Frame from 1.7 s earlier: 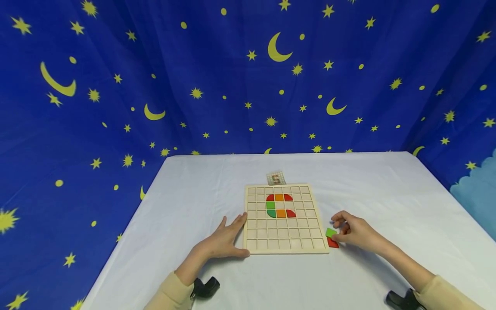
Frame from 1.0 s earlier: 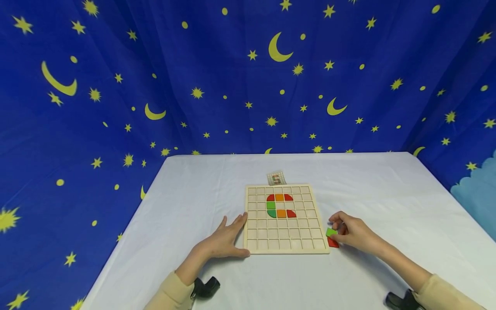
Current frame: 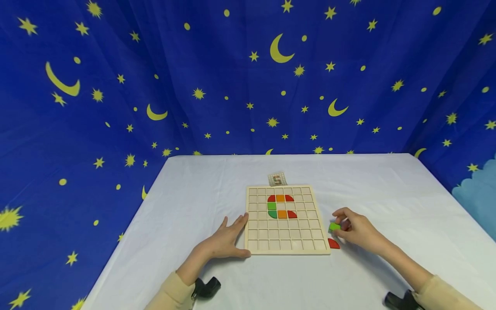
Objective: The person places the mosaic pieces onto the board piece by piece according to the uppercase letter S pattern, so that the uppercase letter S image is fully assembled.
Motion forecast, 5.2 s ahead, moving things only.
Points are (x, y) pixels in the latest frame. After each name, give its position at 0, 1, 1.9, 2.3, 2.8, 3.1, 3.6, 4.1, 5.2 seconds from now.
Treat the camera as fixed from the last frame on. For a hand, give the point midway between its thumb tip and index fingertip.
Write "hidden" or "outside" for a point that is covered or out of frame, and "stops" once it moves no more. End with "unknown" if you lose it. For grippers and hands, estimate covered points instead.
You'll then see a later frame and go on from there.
light green square tile: (335, 226) (345, 199) (317, 196) (306, 198) (300, 209) (296, 217) (294, 222) stops
right hand: (332, 224) (344, 196) (316, 193) (305, 196) (297, 208) (293, 214) (291, 221) (289, 222) (307, 202)

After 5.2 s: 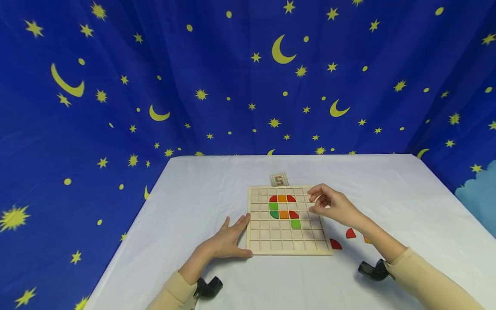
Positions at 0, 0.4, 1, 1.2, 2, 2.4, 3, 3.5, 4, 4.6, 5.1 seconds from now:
red quarter-circle tile: (350, 233) (350, 233) (350, 233) (350, 233) (349, 229) (349, 229) (346, 231) (345, 231) (347, 231) (346, 232) (349, 222)
right hand: (309, 202) (341, 204) (347, 224) (346, 229) (345, 227) (344, 227) (342, 229) (342, 232) (342, 230) (341, 232) (344, 221)

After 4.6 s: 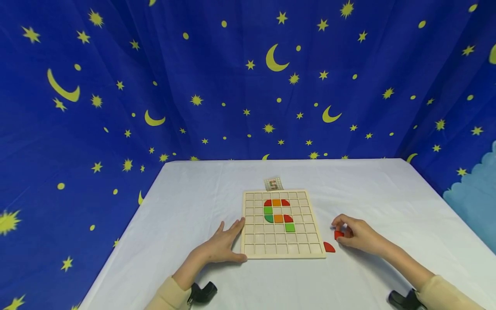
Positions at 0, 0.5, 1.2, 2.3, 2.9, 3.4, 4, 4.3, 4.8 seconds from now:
red quarter-circle tile: (339, 234) (341, 224) (331, 211) (295, 218) (290, 234) stops
right hand: (334, 234) (336, 224) (327, 211) (290, 217) (284, 233) (283, 235) (282, 236) (282, 236) (283, 224)

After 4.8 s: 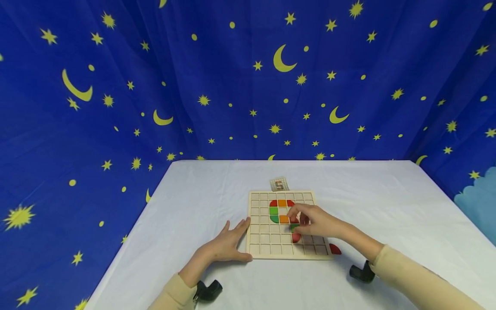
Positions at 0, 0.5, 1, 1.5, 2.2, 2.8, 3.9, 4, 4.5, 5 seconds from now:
orange square tile: (369, 243) (369, 243) (369, 243) (369, 243) (369, 243) (369, 243) (369, 236) (372, 230) (370, 211) (342, 206)
right hand: (289, 225) (293, 200) (303, 197) (345, 198) (366, 217) (364, 236) (366, 233) (369, 228) (367, 210) (339, 205)

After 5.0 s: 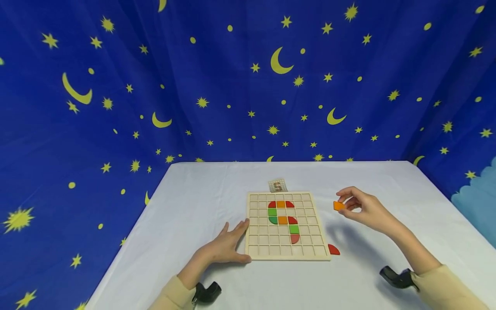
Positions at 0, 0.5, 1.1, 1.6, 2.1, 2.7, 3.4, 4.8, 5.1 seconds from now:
orange square tile: (339, 206) (305, 207) (283, 207) (281, 213) (282, 221) (284, 233) (285, 237) stops
right hand: (336, 205) (303, 206) (280, 206) (279, 212) (279, 220) (281, 233) (280, 236) (280, 238) (279, 230)

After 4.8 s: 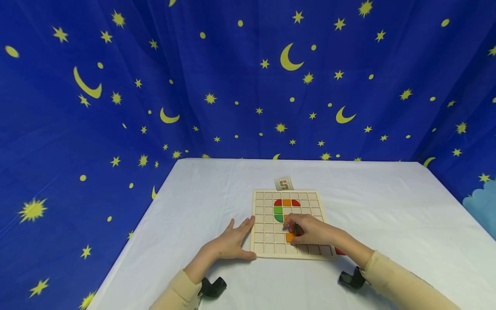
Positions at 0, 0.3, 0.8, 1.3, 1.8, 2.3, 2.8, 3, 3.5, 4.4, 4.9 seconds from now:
red quarter-circle tile: (339, 251) (339, 251) (339, 251) (339, 251) (339, 251) (340, 248) (341, 249) (346, 243) (347, 240) (346, 237) (348, 218)
right hand: (286, 237) (286, 229) (302, 212) (342, 213) (337, 234) (331, 245) (333, 247) (337, 241) (339, 239) (342, 236) (346, 217)

